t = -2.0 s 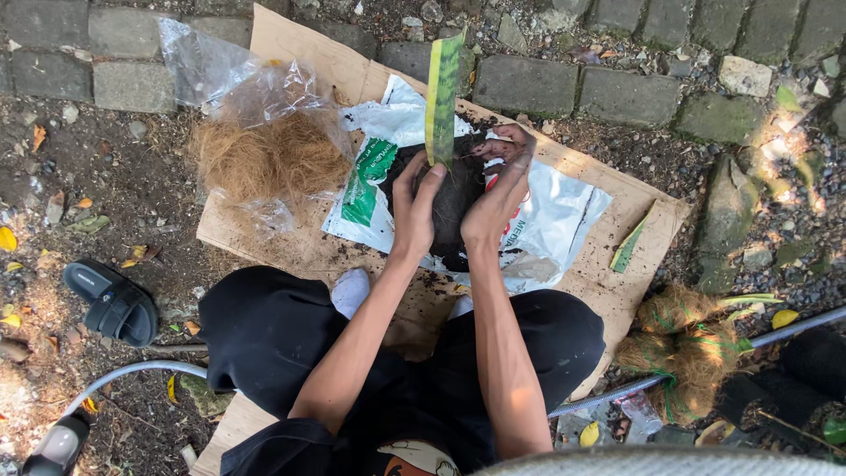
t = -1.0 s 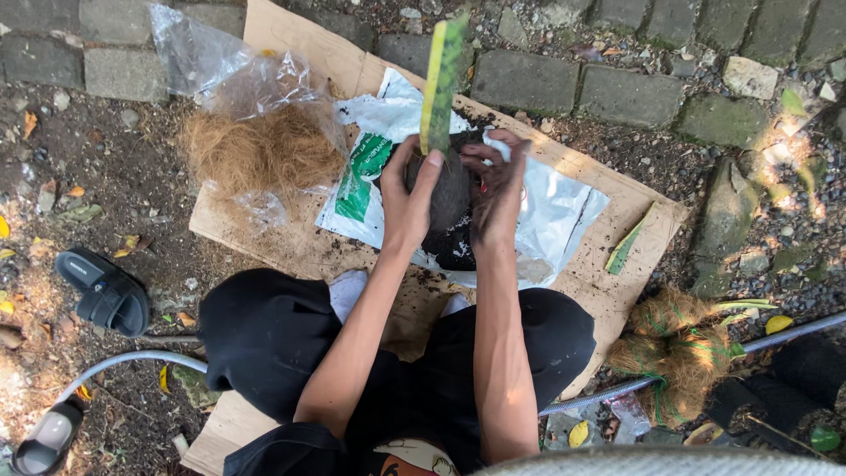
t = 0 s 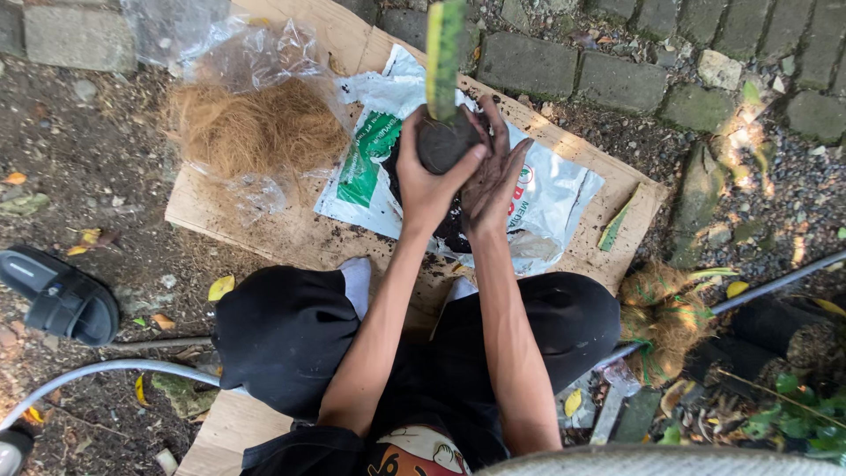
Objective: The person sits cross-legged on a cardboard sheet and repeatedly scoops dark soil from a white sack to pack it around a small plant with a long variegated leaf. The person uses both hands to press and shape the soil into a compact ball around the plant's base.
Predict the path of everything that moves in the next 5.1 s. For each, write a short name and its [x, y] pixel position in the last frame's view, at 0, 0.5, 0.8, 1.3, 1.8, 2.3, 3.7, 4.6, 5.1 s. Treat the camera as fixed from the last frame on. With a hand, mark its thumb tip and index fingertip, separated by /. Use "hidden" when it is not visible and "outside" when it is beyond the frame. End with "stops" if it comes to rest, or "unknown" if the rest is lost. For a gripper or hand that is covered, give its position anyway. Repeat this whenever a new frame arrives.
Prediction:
snake plant with soil ball: [446, 136] [412, 127] [428, 123] [450, 127] [466, 139] [487, 163] [465, 168] [471, 172] [475, 172]
left hand: [480, 151]/[433, 104] [435, 134]/[402, 105] [413, 119]/[406, 98] [451, 133]/[445, 108] [466, 142]/[463, 117] [487, 167]/[491, 138] [490, 159]/[477, 147] [502, 176]/[489, 155] [481, 158]/[478, 134]
right hand: [528, 149]/[489, 111] [437, 225]/[464, 199] [443, 226]/[453, 221] [490, 189]/[499, 181] [488, 175]/[502, 142] [536, 133]/[534, 100] [535, 147]/[481, 145] [525, 140]/[471, 152] [535, 139]/[477, 129]

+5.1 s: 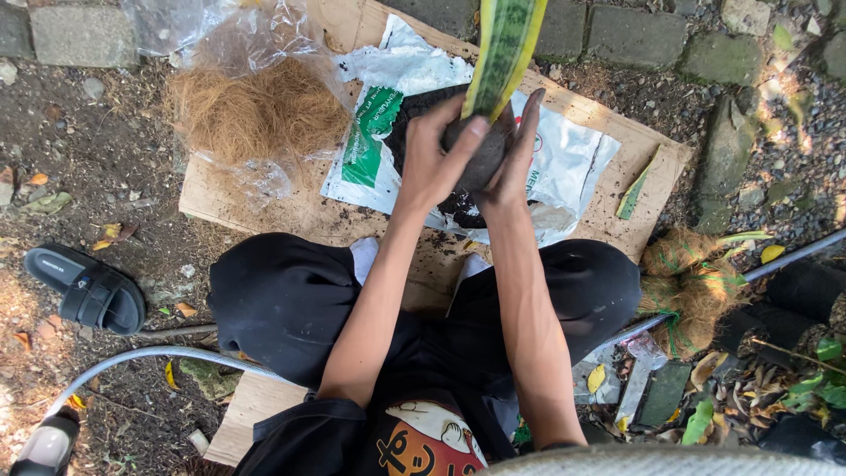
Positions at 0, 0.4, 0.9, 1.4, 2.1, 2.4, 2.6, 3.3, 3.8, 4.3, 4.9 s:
snake plant with soil ball: [480, 138] [446, 125] [465, 136] [470, 113] [381, 95] [378, 104] [374, 112] [378, 128] [385, 140] [386, 139] [407, 137]
left hand: [486, 121]/[481, 96] [428, 97]/[435, 85] [504, 133]/[488, 116] [500, 108]/[469, 69] [401, 86]/[363, 68] [396, 98]/[355, 78] [391, 106]/[348, 85] [394, 121]/[360, 94] [402, 132]/[368, 104] [402, 129]/[370, 102] [382, 123]/[384, 102]
right hand: [543, 98]/[481, 91] [533, 110]/[483, 100] [535, 98]/[481, 98] [525, 94]/[485, 79] [444, 162]/[465, 109] [446, 155]/[447, 125] [443, 164]/[445, 137] [471, 137]/[477, 114] [474, 141]/[484, 151] [462, 163]/[468, 127] [455, 196]/[465, 187]

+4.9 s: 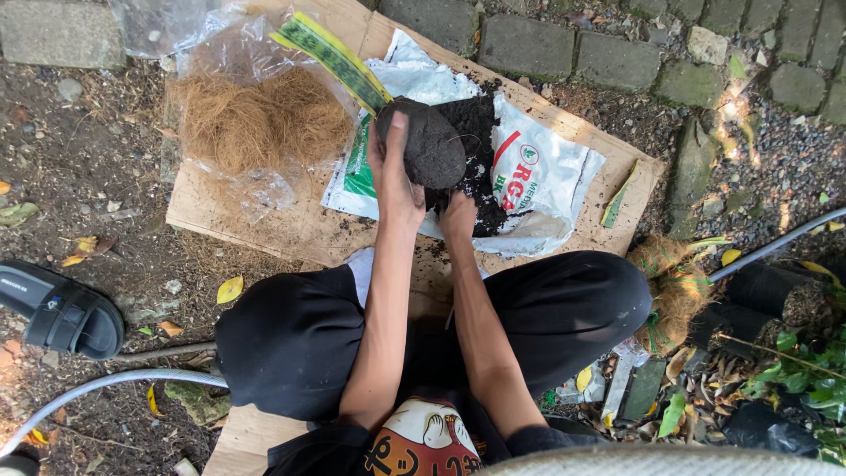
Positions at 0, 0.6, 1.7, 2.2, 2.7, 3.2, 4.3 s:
snake plant with soil ball: [418, 136] [452, 141] [483, 164] [473, 164] [465, 166] [467, 176] [471, 156]
left hand: [398, 121]/[394, 105] [450, 123]/[444, 111] [491, 147]/[494, 135] [485, 147]/[484, 134] [472, 147]/[473, 135] [475, 162]/[479, 144] [499, 151]/[483, 128]
right hand: [443, 205]/[453, 197] [486, 155]/[494, 129] [598, 110]/[580, 79] [544, 128]/[548, 98] [539, 131]/[542, 100] [564, 127]/[556, 98] [515, 120]/[463, 121]

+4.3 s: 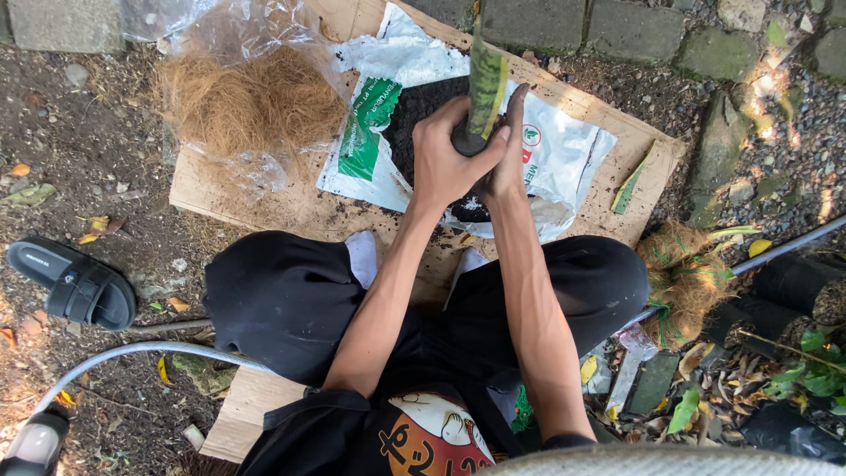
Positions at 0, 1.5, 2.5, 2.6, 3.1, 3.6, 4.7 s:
snake plant with soil ball: [476, 135] [389, 136] [384, 162] [383, 162] [385, 165] [385, 165] [409, 142]
left hand: [504, 131]/[487, 105] [363, 113]/[361, 106] [359, 139]/[358, 128] [361, 140]/[360, 128] [359, 141]/[359, 130] [360, 140]/[357, 129] [375, 111]/[390, 113]
right hand: [526, 94]/[470, 95] [433, 161]/[439, 121] [478, 133]/[486, 112] [472, 127]/[484, 113] [464, 125]/[468, 123] [455, 155]/[465, 109] [489, 142]/[490, 128]

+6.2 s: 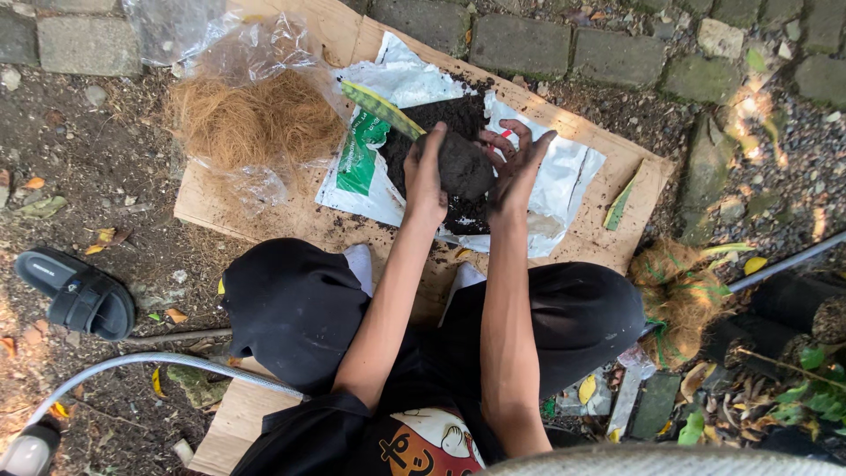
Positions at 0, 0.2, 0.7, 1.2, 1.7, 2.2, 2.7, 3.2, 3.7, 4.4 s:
snake plant with soil ball: [453, 159] [452, 163] [462, 170] [470, 160] [465, 156] [475, 174] [451, 156] [445, 161] [453, 153] [392, 154]
left hand: [438, 132]/[440, 134] [436, 125]/[447, 130] [465, 144]/[467, 142] [498, 154]/[487, 136] [476, 136]/[469, 132] [508, 168]/[500, 158] [457, 140]/[452, 131] [461, 145]/[449, 145] [479, 159]/[442, 123] [404, 148]/[367, 146]
right hand: [551, 135]/[501, 126] [529, 140]/[481, 135] [521, 146]/[502, 147] [528, 141]/[482, 130] [523, 145]/[479, 134] [523, 150]/[486, 133] [511, 141]/[462, 135] [494, 146]/[446, 146] [493, 131]/[455, 128] [491, 174]/[538, 164]

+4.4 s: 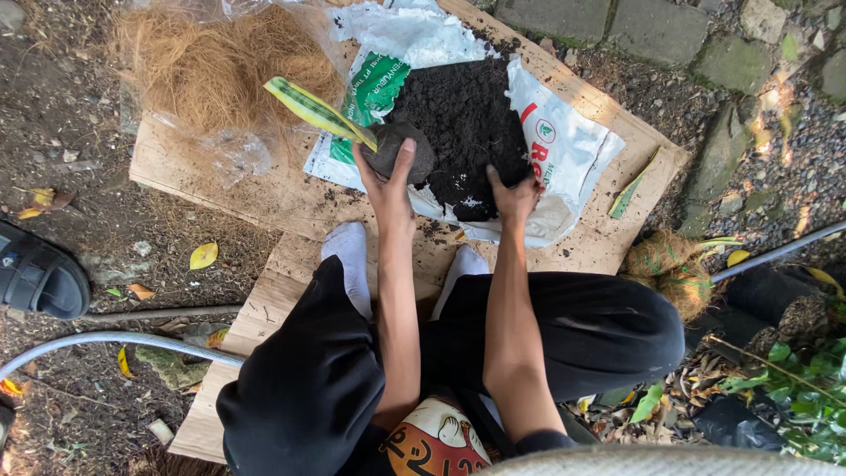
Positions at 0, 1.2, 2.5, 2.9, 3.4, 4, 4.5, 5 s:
left hand: [410, 149]/[363, 135] [394, 161]/[350, 141] [400, 169]/[358, 149] stops
right hand: [489, 170]/[538, 164] [434, 156]/[447, 126] [481, 136]/[481, 120] [466, 147]/[489, 116] [476, 136]/[484, 156] [475, 150]/[478, 126] [477, 148]/[479, 121] [478, 141]/[490, 111]

